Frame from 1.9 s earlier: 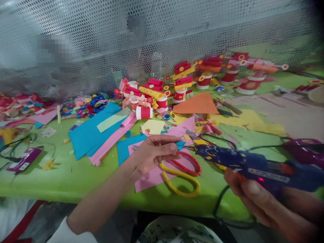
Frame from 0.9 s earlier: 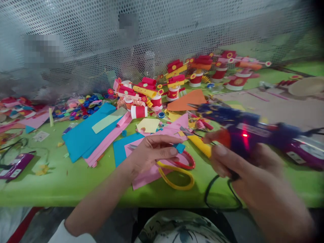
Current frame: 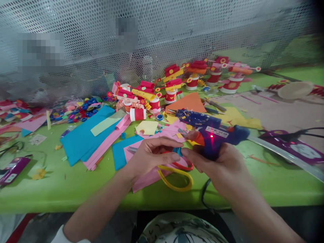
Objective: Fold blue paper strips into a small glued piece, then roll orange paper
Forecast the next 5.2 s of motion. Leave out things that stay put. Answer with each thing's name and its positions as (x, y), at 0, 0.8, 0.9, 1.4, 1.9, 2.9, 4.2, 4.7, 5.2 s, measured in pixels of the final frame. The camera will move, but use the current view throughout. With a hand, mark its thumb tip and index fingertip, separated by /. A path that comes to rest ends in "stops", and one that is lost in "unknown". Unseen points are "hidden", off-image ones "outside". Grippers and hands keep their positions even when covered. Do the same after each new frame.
blue hot glue gun: (213, 130) (206, 134) (207, 134) (214, 134) (214, 134) (209, 132) (241, 163) (229, 159) (227, 159)
small folded blue paper piece: (177, 151) (175, 145) (175, 145) (176, 144) (176, 143) (177, 148) (160, 140) stops
left hand: (181, 159)/(181, 146) (176, 149)/(170, 132) (177, 149)/(170, 135) (178, 147)/(173, 146) (178, 148)/(173, 142) (178, 154)/(174, 145) (157, 141)/(165, 133) (157, 140)/(166, 134) (158, 137)/(166, 135)
right hand: (182, 146)/(188, 146) (174, 149)/(179, 146) (175, 149)/(181, 149) (178, 147)/(186, 146) (180, 148)/(183, 146) (178, 149)/(181, 144) (220, 172)/(208, 174) (206, 167)/(205, 177) unknown

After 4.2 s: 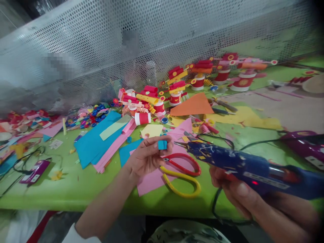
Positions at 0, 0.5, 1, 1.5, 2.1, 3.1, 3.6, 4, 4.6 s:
blue hot glue gun: (248, 169) (234, 165) (231, 165) (228, 165) (229, 165) (231, 140) (227, 139) (222, 142) (251, 135)
small folded blue paper piece: (163, 144) (163, 144) (165, 143) (165, 142) (165, 142) (180, 154) (181, 153) (175, 151) (164, 142)
left hand: (159, 146)/(167, 138) (159, 145)/(169, 138) (160, 142)/(169, 139) (162, 143)/(169, 138) (163, 143)/(168, 137) (177, 156)/(182, 145) (182, 161)/(178, 136) (172, 148)/(171, 135) (165, 139)/(157, 134)
right hand: (224, 178)/(214, 180) (208, 173)/(210, 184) unknown

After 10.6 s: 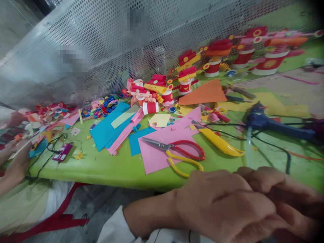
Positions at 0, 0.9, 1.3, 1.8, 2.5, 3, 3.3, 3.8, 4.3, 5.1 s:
pink paper coil: hidden hidden hidden (215, 118) (208, 125) (209, 128) (209, 128) (212, 127) (212, 127) (225, 114)
left hand: (275, 225)/(268, 215) (249, 200)/(237, 204) (232, 167)/(228, 168) (222, 140)/(210, 151) (211, 130)/(207, 121) (212, 132)/(214, 121) (212, 133)/(211, 120) (210, 134)/(205, 112) (213, 136)/(207, 115) (192, 118)/(189, 113)

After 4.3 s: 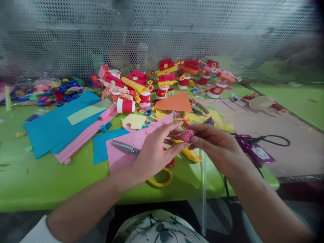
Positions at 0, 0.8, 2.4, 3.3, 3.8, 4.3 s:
blue hot glue gun: (217, 130) (217, 130) (217, 130) hidden hidden (207, 132)
pink paper coil: (186, 136) (195, 124) hidden hidden hidden hidden
left hand: (187, 144)/(184, 123) (171, 125)/(168, 119) (136, 92)/(143, 123) (155, 104)/(153, 128) (155, 105)/(155, 128) (157, 106)/(156, 129)
right hand: (189, 138)/(187, 128) (196, 127)/(198, 118) (192, 209)/(192, 220) unknown

